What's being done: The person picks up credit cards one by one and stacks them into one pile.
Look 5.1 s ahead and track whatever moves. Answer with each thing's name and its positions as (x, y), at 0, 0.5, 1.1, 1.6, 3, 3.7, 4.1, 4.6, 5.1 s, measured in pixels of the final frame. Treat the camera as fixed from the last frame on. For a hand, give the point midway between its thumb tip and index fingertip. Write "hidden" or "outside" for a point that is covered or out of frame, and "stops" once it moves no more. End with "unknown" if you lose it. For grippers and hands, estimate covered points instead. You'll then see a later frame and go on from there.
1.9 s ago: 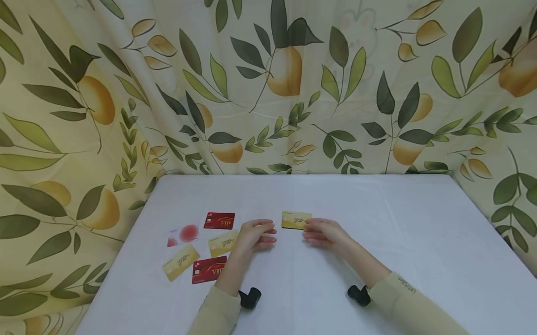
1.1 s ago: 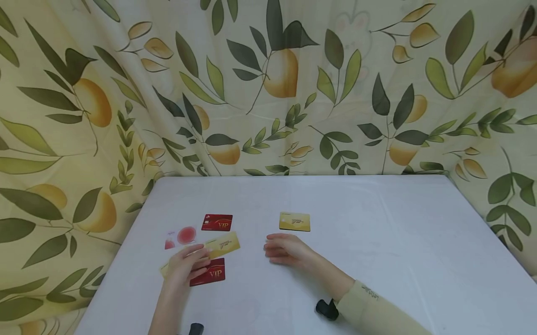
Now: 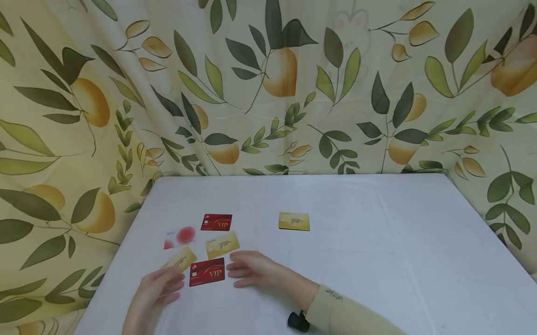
red VIP card: (207, 272) (207, 271) (208, 269) (209, 268) (212, 263) (217, 256) (222, 246) (235, 231) (257, 219)
left hand: (188, 268) (192, 266) (194, 263) (194, 262) (200, 263) (210, 259) (215, 247) (229, 231) (251, 217)
right hand: (240, 256) (238, 257) (239, 254) (240, 253) (242, 254) (244, 250) (247, 242) (261, 229) (282, 219)

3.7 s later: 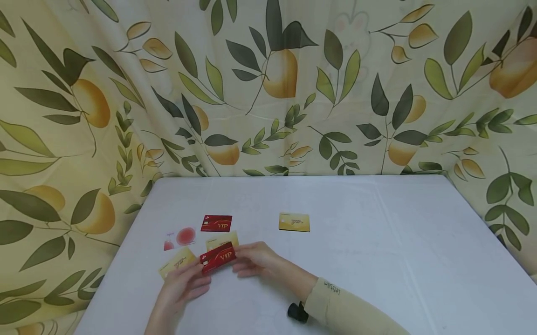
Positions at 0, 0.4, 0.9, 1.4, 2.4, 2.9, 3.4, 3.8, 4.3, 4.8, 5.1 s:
red VIP card: (217, 257) (222, 247) (235, 232) (258, 220) (292, 218) (294, 220) stops
left hand: (210, 260) (215, 248) (229, 232) (251, 218) (288, 217) stops
right hand: (244, 251) (248, 243) (261, 230) (282, 220) (315, 220) (317, 222) stops

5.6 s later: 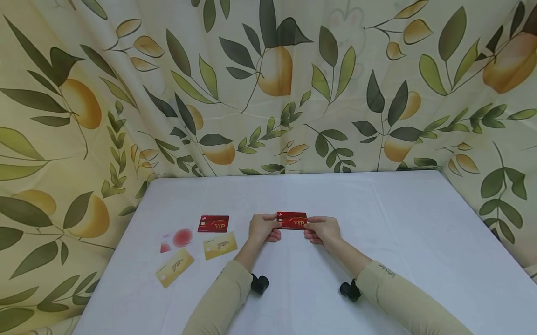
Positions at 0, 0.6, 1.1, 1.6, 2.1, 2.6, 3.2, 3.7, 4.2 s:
left hand: (288, 218) (285, 216) (258, 222) (217, 234) (200, 243) (205, 247) (209, 246) (211, 244) (212, 243)
right hand: (315, 221) (317, 219) (302, 216) (279, 222) (262, 229) (252, 234) (250, 234) (253, 230) (254, 230)

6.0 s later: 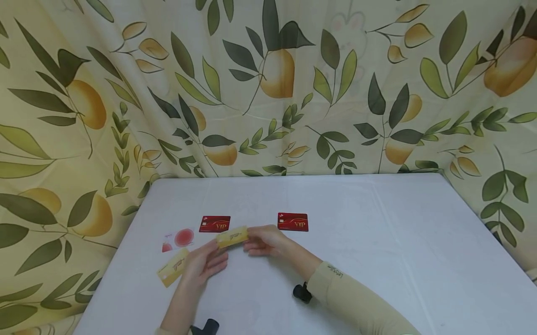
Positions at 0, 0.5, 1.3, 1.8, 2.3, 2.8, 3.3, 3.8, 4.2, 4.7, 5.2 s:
gold card: (232, 237) (243, 225) (275, 216) (289, 217) (293, 219) stops
left hand: (228, 240) (238, 227) (270, 218) (285, 218) (290, 220) (290, 221) (290, 221) (290, 222) (289, 222) (289, 221) (280, 218)
right hand: (256, 231) (267, 223) (298, 218) (313, 218) (316, 221) (316, 223) (315, 223) (316, 223) (316, 224) (316, 224) (313, 219)

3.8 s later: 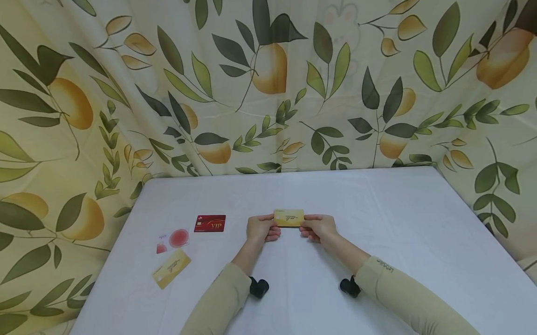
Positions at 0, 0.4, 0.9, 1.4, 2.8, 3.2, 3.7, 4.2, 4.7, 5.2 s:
left hand: (286, 220) (285, 219) (284, 219) (276, 215) (188, 218) (188, 218) (195, 216) (196, 218) stops
right hand: (312, 220) (312, 220) (312, 221) (309, 216) (257, 213) (248, 215) (242, 217) (240, 217) (243, 215) (246, 212)

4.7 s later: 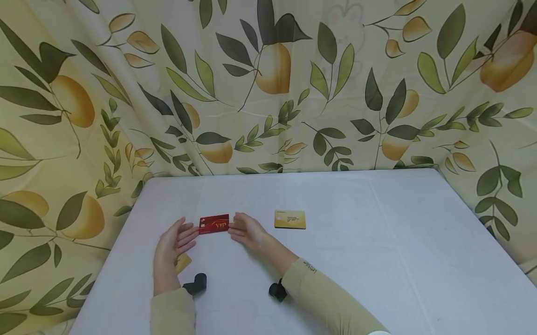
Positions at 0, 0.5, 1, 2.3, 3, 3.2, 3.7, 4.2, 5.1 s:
red VIP card: (214, 224) (217, 224) (220, 224) (230, 215) (246, 209) (250, 208) (267, 209) (283, 212) (290, 217)
left hand: (198, 220) (201, 218) (207, 218) (225, 217) (240, 211) (246, 211) (263, 210) (278, 212) (287, 217)
right hand: (244, 215) (248, 213) (250, 215) (256, 213) (269, 209) (274, 209) (291, 212) (306, 214) (314, 219)

